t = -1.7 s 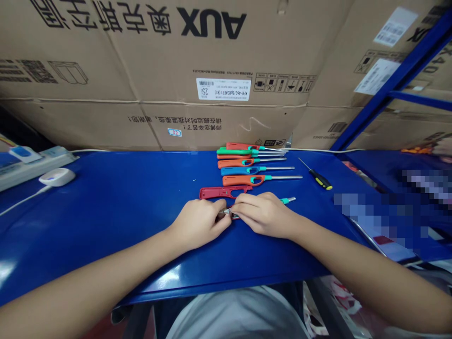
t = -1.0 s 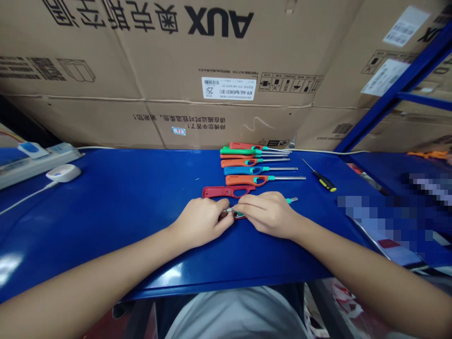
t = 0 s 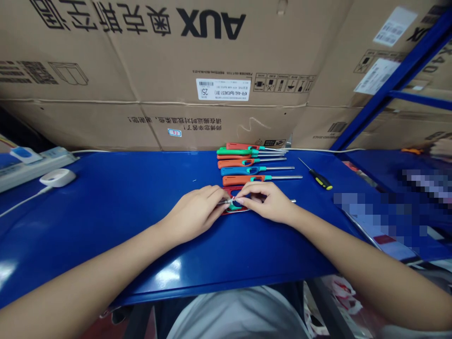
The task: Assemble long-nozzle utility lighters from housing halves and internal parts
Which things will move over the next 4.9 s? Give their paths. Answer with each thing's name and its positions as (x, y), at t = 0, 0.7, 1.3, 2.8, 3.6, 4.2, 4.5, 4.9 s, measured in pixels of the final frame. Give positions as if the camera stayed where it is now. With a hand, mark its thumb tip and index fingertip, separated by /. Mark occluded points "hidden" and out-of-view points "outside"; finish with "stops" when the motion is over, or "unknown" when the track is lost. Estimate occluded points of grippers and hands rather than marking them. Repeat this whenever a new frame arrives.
left hand: (227, 206)/(227, 205) (222, 207)/(225, 202) (218, 212)/(217, 211) (210, 216)/(207, 215) (217, 212)/(217, 211) (224, 213)/(224, 213) (225, 215)/(226, 209) (228, 214)/(237, 212)
right hand: (236, 201)/(236, 202) (252, 210)/(251, 201) (256, 203)/(250, 205) (252, 208)/(248, 211) (253, 209)/(254, 210) (251, 213)/(248, 207) (247, 212)/(248, 209) (249, 211)/(247, 211)

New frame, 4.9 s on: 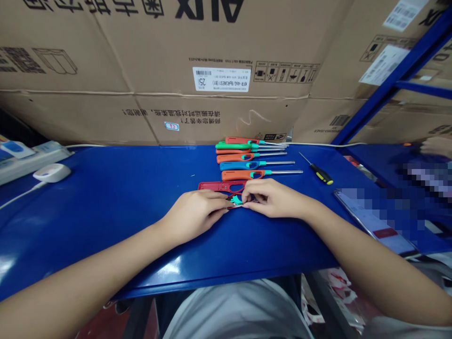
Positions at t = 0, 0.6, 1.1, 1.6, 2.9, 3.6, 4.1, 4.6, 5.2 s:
red lighter housing cover half: (222, 186) (222, 186) (222, 186) (222, 186) (222, 186) (222, 187) (225, 185) (231, 197) (232, 197)
left hand: (226, 210)/(235, 207) (227, 208)/(235, 207) (226, 208)/(241, 204) (226, 209)/(240, 207) (224, 206)/(225, 203) (213, 192)/(213, 190) (217, 187)/(220, 183) (226, 191)/(230, 192) (225, 205)/(228, 196)
right hand: (248, 206)/(246, 207) (246, 203)/(243, 204) (245, 201)/(244, 205) (247, 203)/(246, 207) (255, 201)/(251, 201) (253, 201)/(255, 203) (255, 201)/(257, 189) (251, 206)/(239, 190) (250, 203)/(240, 192)

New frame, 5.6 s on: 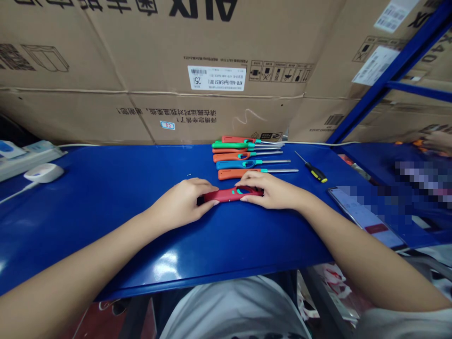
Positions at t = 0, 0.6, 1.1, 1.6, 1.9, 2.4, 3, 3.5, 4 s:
red lighter housing cover half: (227, 195) (226, 195) (227, 196) (226, 195) (225, 194) (227, 190) (222, 191) (216, 188) (216, 184)
right hand: (243, 200)/(234, 189) (242, 200)/(233, 190) (240, 201)/(234, 189) (253, 196)/(243, 185) (250, 190)/(252, 191) (251, 186)/(253, 191) (249, 186)/(249, 187) (243, 202)/(242, 200) (238, 204)/(232, 198)

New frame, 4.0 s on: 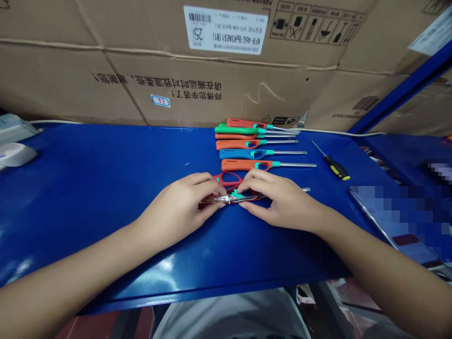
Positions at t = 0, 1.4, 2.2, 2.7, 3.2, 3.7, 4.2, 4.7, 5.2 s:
left hand: (221, 201)/(224, 199) (229, 205)/(232, 203) (230, 203)/(230, 201) (227, 202)/(231, 198) (219, 206)/(226, 195) (217, 199)/(221, 200) (228, 201)/(229, 198) (229, 198)/(234, 202) (229, 196)/(234, 200)
right hand: (245, 205)/(238, 197) (240, 196)/(241, 201) (239, 192)/(241, 202) (242, 190)/(238, 194) (246, 196)/(236, 191) (248, 197)/(247, 196) (250, 199)/(249, 198) (248, 194)/(248, 198) (250, 193)/(248, 198)

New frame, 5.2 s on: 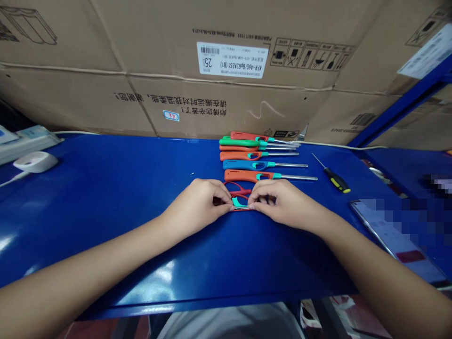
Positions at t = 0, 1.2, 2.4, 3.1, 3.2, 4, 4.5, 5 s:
red lighter housing cover half: (230, 188) (230, 188) (214, 190) (224, 187) (224, 190) (226, 203) (227, 203) (227, 207)
left hand: (232, 206)/(236, 210) (229, 204)/(232, 211) (203, 197)/(210, 189) (213, 197)/(217, 184) (214, 202)/(219, 187) (212, 211)/(224, 199) (214, 212)/(223, 202) (214, 216)/(220, 210)
right hand: (251, 204)/(249, 209) (248, 205)/(249, 213) (256, 213)/(255, 216) (257, 202)/(258, 203) (260, 194)/(257, 191) (245, 209)/(236, 196) (245, 211)/(236, 198) (244, 214)/(234, 200)

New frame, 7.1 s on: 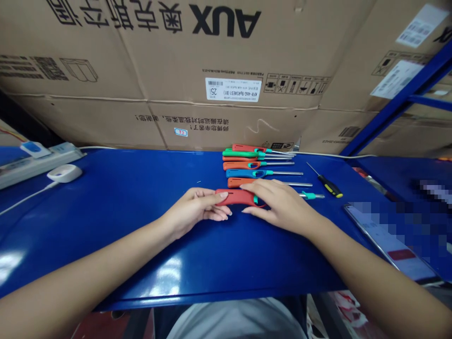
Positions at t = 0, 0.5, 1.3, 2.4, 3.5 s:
red lighter body with internal parts and long nozzle: (244, 198) (241, 210) (238, 206) (233, 190) (240, 208)
red lighter housing cover half: (237, 197) (235, 210) (231, 206) (220, 192) (231, 210)
left hand: (229, 194)/(229, 205) (232, 221)/(238, 210) (228, 215)/(234, 207) (213, 199)/(223, 189) (228, 218)/(236, 211)
right hand: (246, 210)/(242, 190) (245, 218)/(236, 210) (245, 206)/(245, 205) (268, 192)/(263, 192) (257, 206)/(257, 210)

